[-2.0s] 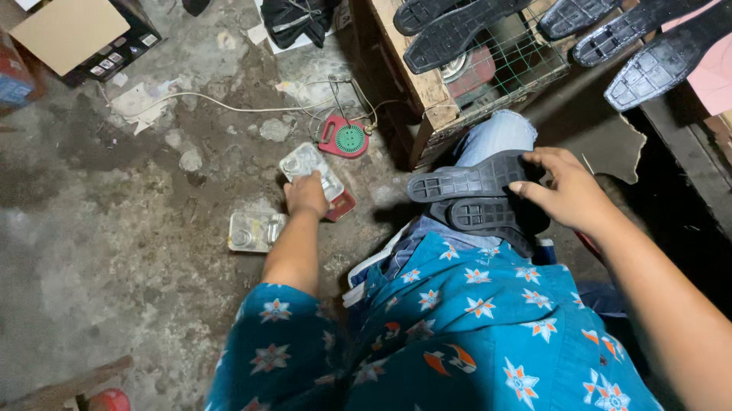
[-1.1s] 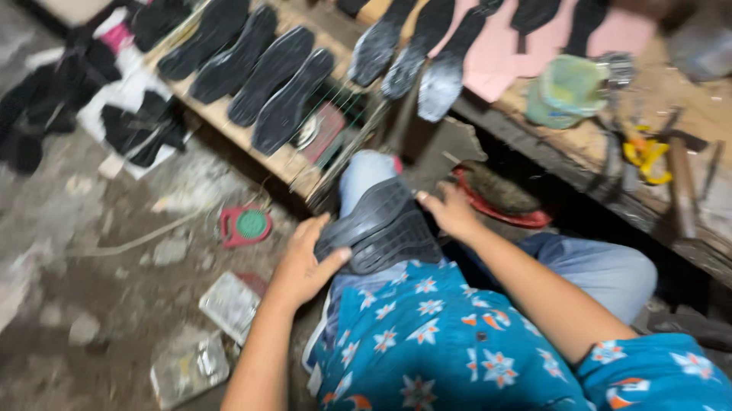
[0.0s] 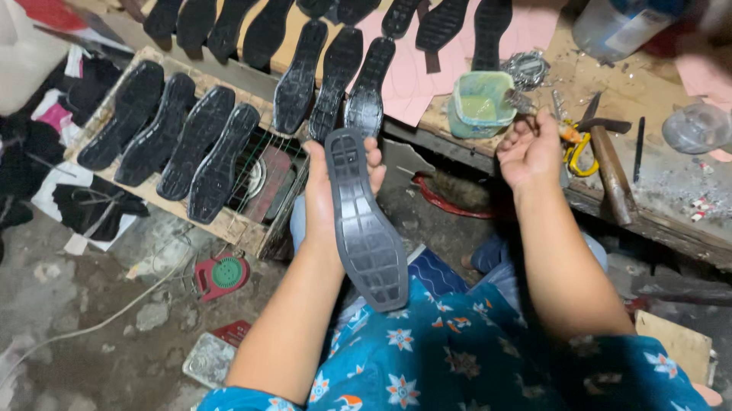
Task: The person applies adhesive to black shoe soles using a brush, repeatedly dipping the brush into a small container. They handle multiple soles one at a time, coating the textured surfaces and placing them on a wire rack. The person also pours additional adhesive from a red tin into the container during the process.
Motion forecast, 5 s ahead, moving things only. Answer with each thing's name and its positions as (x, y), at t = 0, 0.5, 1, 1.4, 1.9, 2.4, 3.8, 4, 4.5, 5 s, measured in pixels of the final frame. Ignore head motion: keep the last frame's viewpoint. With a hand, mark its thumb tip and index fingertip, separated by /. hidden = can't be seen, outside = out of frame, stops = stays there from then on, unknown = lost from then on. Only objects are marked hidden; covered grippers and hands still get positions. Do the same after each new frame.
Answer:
black shoe sole: (366, 220) (383, 250) (359, 229) (369, 192) (389, 188) (396, 198) (393, 220) stops
glue brush with orange-tipped handle: (540, 118) (569, 111) (497, 88) (525, 82) (557, 130) (525, 178) (541, 155) (537, 161) (516, 189) (468, 216)
left hand: (303, 145)/(359, 141) (345, 200)/(392, 197) (325, 194)/(376, 174) (340, 175)/(376, 142) (358, 189)/(405, 133) (361, 206)/(413, 144) (352, 215)/(421, 167) (353, 217)/(419, 171) (357, 213)/(419, 165) (365, 216)/(418, 164)
right hand: (550, 96)/(530, 109) (560, 102)/(557, 100) (488, 97)/(494, 89) (517, 86)/(518, 79) (541, 125)/(531, 118) (498, 168)/(503, 151) (517, 151)/(524, 136) (514, 152)/(519, 137) (492, 176)/(500, 158) (456, 195)/(460, 175)

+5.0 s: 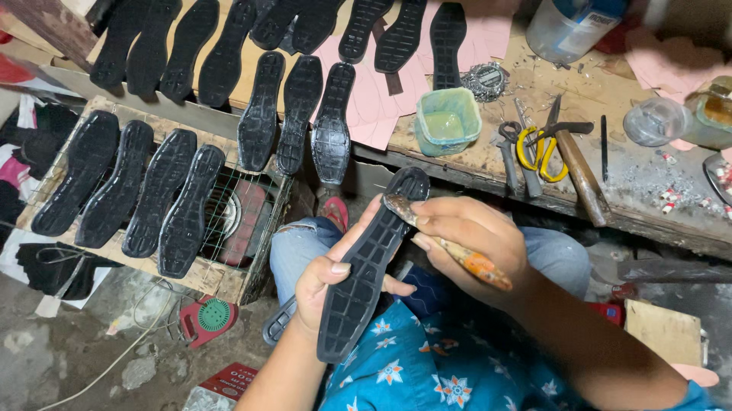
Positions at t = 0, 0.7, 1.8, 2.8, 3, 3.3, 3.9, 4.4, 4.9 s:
black shoe sole: (368, 265) (347, 252) (364, 229) (367, 204) (369, 194) (371, 178) (353, 162) (352, 187) (344, 177)
glue brush with orange-tipped handle: (447, 242) (466, 101) (479, 224) (467, 273) (469, 256) (467, 253) (461, 298) (468, 100) (495, 110)
left hand: (337, 268)/(388, 200) (313, 255)/(355, 192) (323, 245)/(369, 170) (325, 217)/(370, 149) (326, 208)/(369, 146) (326, 202)/(368, 131) (313, 187)/(340, 108) (313, 200)/(343, 132) (301, 173)/(341, 122)
right hand: (429, 234)/(429, 215) (451, 117)/(459, 106) (451, 230)/(454, 211) (447, 276)/(448, 261) (453, 273)/(453, 252) (452, 274)/(450, 253) (445, 300)/(439, 276) (451, 118)/(460, 104) (481, 122)/(483, 110)

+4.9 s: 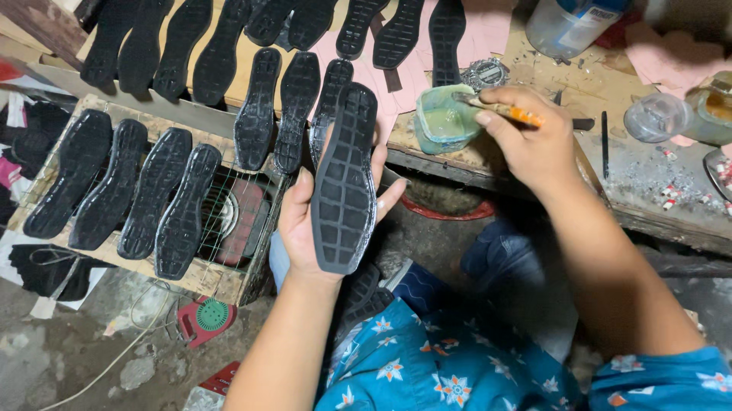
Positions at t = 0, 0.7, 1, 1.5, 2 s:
black shoe sole: (345, 179) (361, 169) (358, 171) (370, 178) (380, 185)
glue brush with orange-tipped handle: (498, 108) (479, 281) (455, 314) (438, 305) (453, 310)
left hand: (302, 176)/(342, 122) (322, 186)/(348, 111) (322, 186)/(339, 109) (331, 184)/(358, 117) (341, 192)/(374, 123)
right hand: (483, 120)/(486, 108) (437, 286)/(440, 266) (423, 312)/(422, 292) (420, 311)/(412, 296) (417, 307)/(410, 289)

